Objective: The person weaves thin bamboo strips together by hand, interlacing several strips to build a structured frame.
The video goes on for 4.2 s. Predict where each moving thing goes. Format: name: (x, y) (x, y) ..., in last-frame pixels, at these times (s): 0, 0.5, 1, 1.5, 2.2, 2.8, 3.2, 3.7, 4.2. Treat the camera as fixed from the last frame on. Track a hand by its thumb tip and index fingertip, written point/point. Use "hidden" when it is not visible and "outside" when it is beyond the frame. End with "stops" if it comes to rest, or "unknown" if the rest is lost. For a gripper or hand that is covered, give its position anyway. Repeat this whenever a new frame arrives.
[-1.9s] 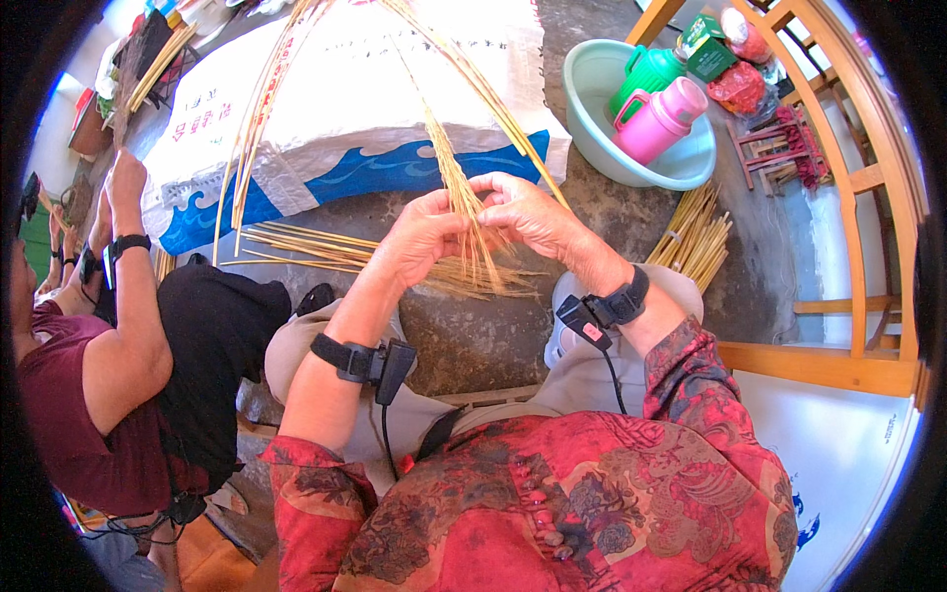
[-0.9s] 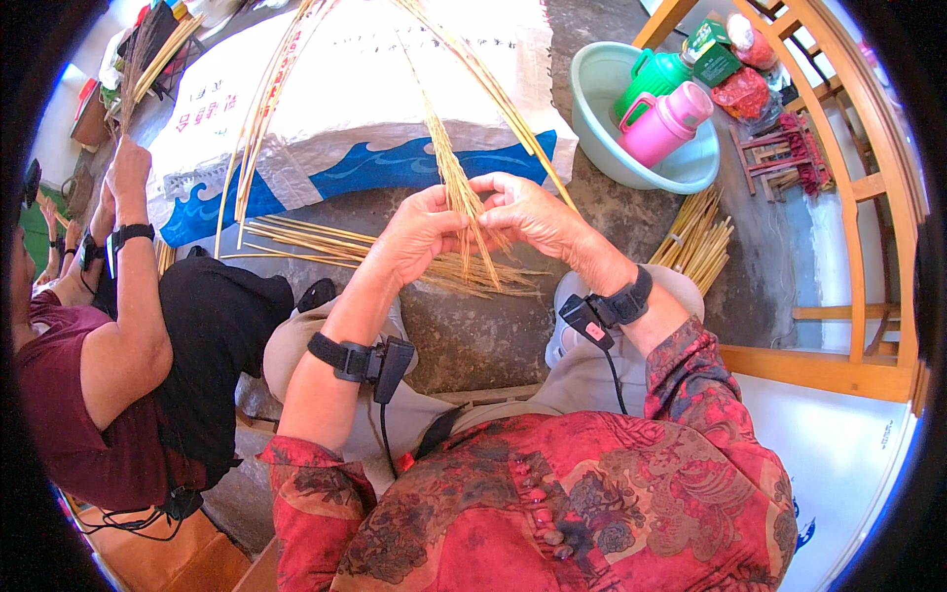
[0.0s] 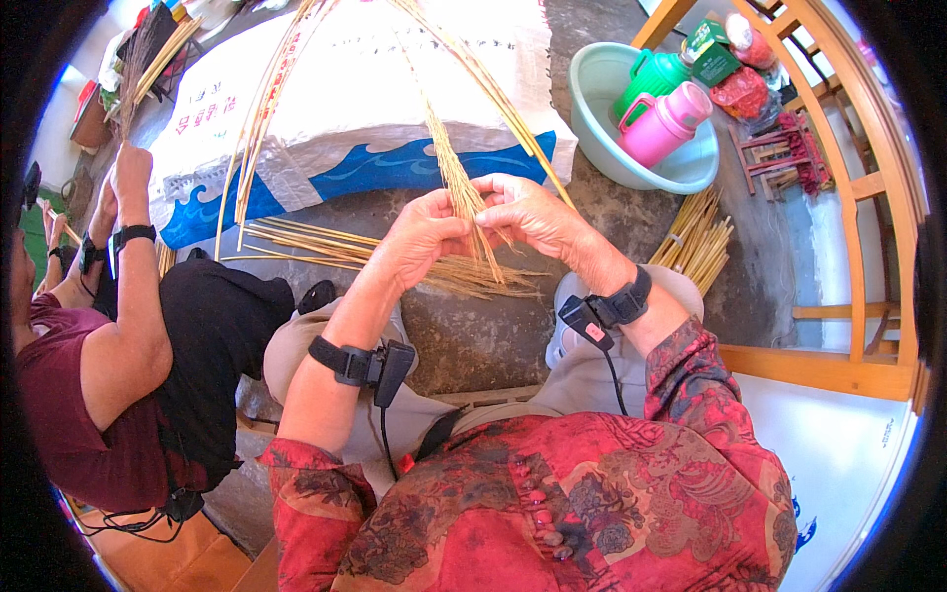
left hand: (474, 221)/(485, 192) (468, 221)/(480, 193) (469, 227)/(474, 203) (465, 230)/(467, 203) (464, 235)/(467, 209) (468, 227)/(470, 207) (465, 223)/(468, 205) (470, 220)/(474, 201) (474, 225)/(477, 207)

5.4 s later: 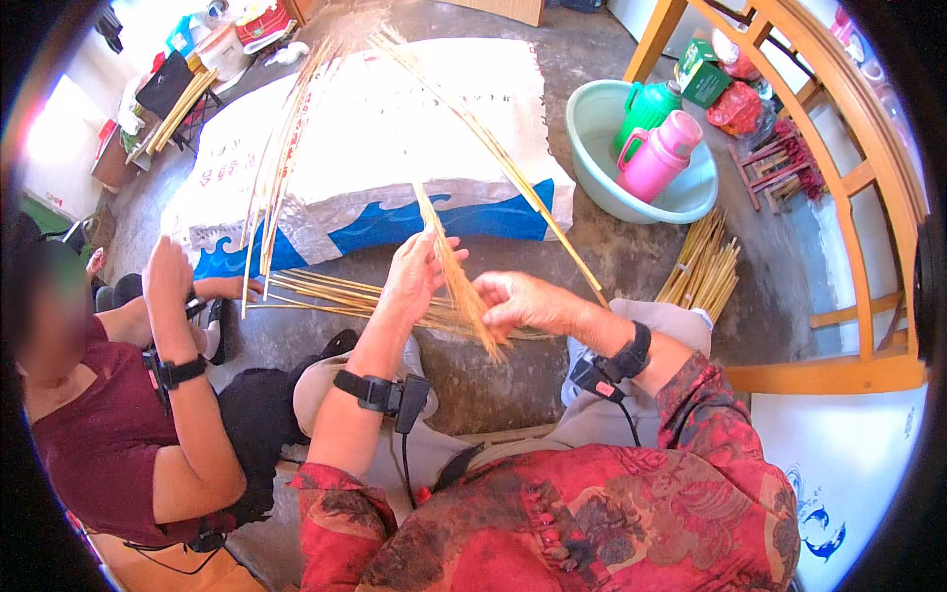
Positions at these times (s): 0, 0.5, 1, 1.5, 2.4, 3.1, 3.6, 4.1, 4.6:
dried straw stalk with bristly head: (435, 229) (414, 250) (480, 175) (602, 117) (511, 159) (514, 220) (513, 215) (500, 229) (495, 235)
left hand: (429, 225)/(447, 234) (412, 215)/(427, 223) (466, 230)/(462, 239) (504, 264)/(504, 247) (480, 96)/(509, 105) (408, 153)/(425, 147) (400, 140)/(425, 132) (410, 138)/(441, 132) (428, 138)/(460, 138)
right hand: (487, 322)/(468, 306) (486, 287)/(475, 274) (530, 183)/(528, 160) (585, 77)/(555, 74) (614, 343)/(605, 329) (727, 354)/(742, 295) (703, 320)/(706, 284) (647, 334)/(637, 319) (549, 332)/(531, 327)

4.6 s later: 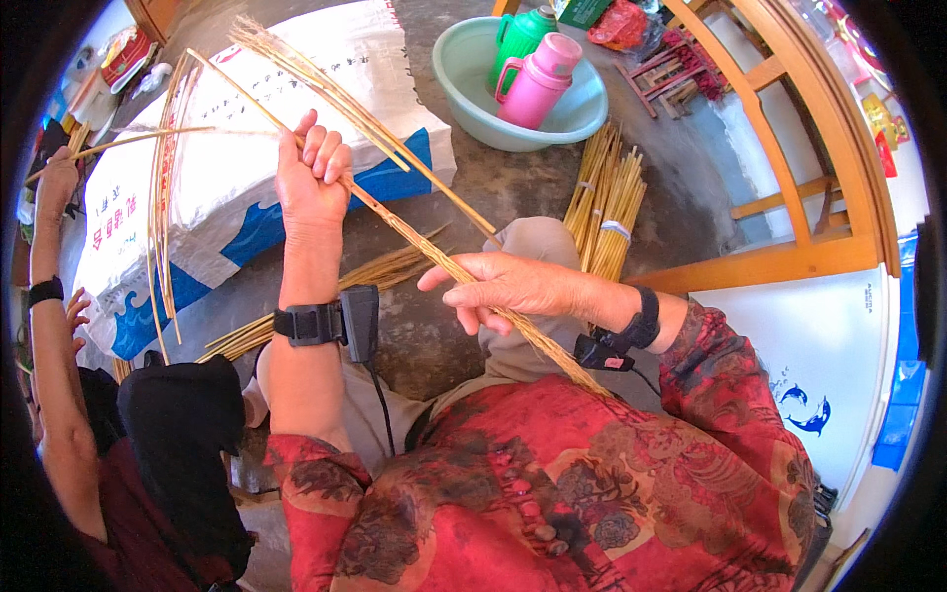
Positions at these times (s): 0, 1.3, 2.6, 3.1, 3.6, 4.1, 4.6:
dried straw stalk with bristly head: (373, 204) (373, 196) (431, 117) (524, 144) (568, 146) (581, 140) (582, 153)
left hand: (282, 125)/(313, 115) (332, 128)/(349, 124) (351, 121)/(377, 116) (424, 156)/(455, 167) (457, 203)/(454, 187) (471, 227)/(471, 230) (491, 230)/(489, 245)
right hand: (451, 291)/(434, 289) (458, 302)/(442, 290) (582, 223)/(559, 201) (522, 136)/(491, 141) (544, 151)/(518, 160) (628, 72)/(596, 66) (760, 68)/(735, 46)

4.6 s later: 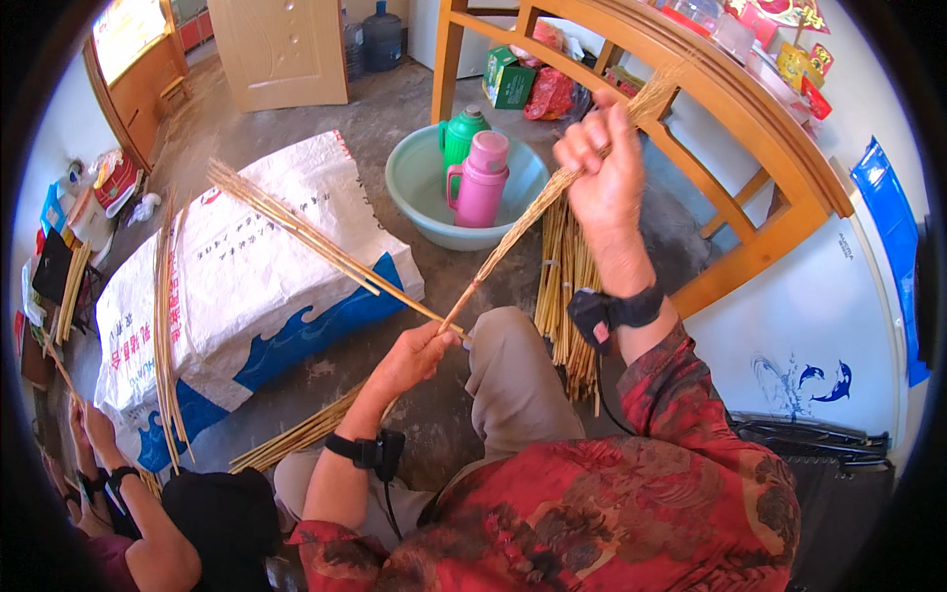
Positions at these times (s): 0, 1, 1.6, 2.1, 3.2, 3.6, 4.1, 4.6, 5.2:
dried straw stalk with bristly head: (500, 252) (286, 309) (324, 213) (310, 227) hidden hidden hidden hidden hidden
dried straw stalk with bristly head: hidden hidden hidden hidden hidden hidden hidden (351, 401) (404, 323)
left hand: (451, 332)/(455, 345) (267, 287)/(281, 276) (335, 302)/(345, 294) (349, 316)/(359, 311) (206, 328)/(226, 311) (198, 353)/(216, 336) (190, 364)/(204, 345) (210, 338)/(226, 322) (383, 341)/(398, 353)
right hand: (629, 107)/(602, 99) (414, 404)/(403, 384) (372, 242)/(369, 237) (363, 246)/(361, 245) (383, 372)/(381, 370) (375, 390)/(374, 390) (380, 394)/(378, 392) (367, 396)/(368, 390) (566, 303)/(568, 307)

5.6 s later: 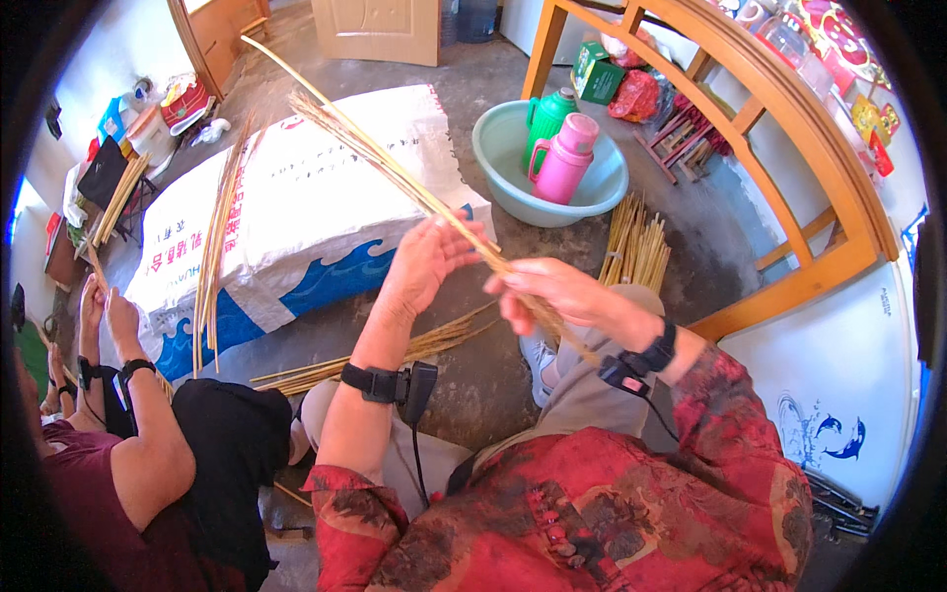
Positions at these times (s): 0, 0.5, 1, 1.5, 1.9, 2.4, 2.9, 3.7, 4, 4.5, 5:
dried straw stalk with bristly head: (444, 212) (375, 221) (395, 222) (402, 229) (398, 235) (413, 236) (412, 234) (421, 241) (421, 240) (419, 235) (413, 231)
left hand: (442, 217)/(465, 216) (359, 205)/(371, 197) (385, 205)/(390, 206) (397, 208)/(400, 210) (387, 209)/(391, 211) (402, 213)/(409, 213) (401, 212)/(411, 213) (416, 220)/(422, 220) (418, 222)/(422, 223) (411, 218)/(423, 219) (404, 217)/(418, 212)
right hand: (510, 275)/(494, 294) (406, 246)/(387, 276) (423, 213)/(395, 252) (420, 270)/(408, 280) (439, 239)/(413, 273) (425, 253)/(413, 275) (438, 243)/(427, 253) (437, 254)/(433, 255) (439, 262)/(431, 258) (444, 246)/(436, 243) (442, 250)/(431, 253)

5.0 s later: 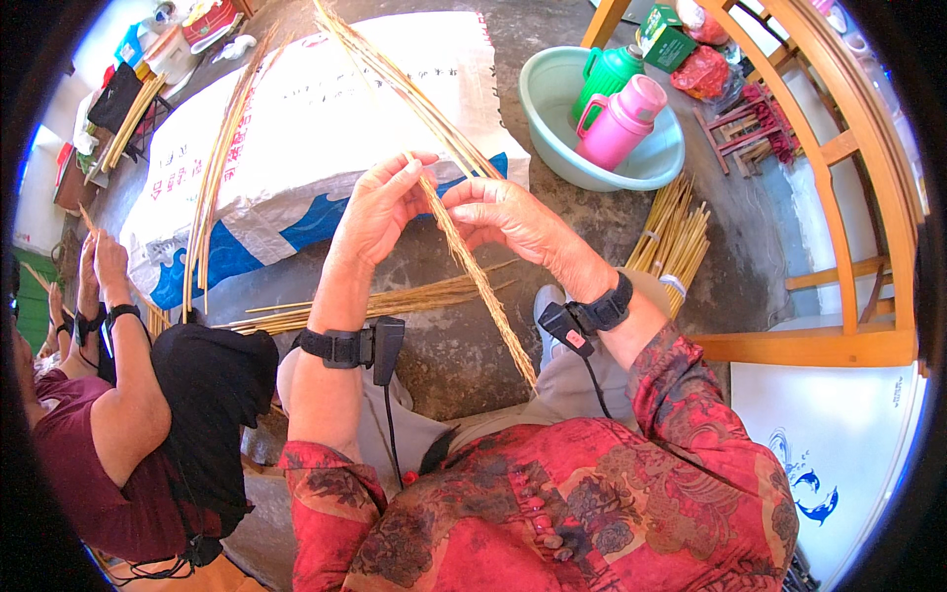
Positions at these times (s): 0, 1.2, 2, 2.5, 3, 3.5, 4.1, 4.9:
dried straw stalk with bristly head: (425, 182) (434, 184) (440, 192) (443, 192) (460, 192) (456, 189) (426, 192) (404, 194)
left hand: (415, 164)/(434, 158) (420, 166)/(441, 157) (432, 169)/(442, 171) (439, 166)/(439, 179) (463, 178)/(465, 175) (469, 225)/(474, 189) (444, 223)/(446, 192) (414, 223)/(428, 197)
right hand: (457, 210)/(443, 209) (461, 215)/(443, 197) (466, 213)/(454, 198) (471, 212)/(459, 204) (481, 221)/(466, 202) (469, 216)/(458, 195) (438, 213)/(431, 197) (426, 211)/(414, 202)

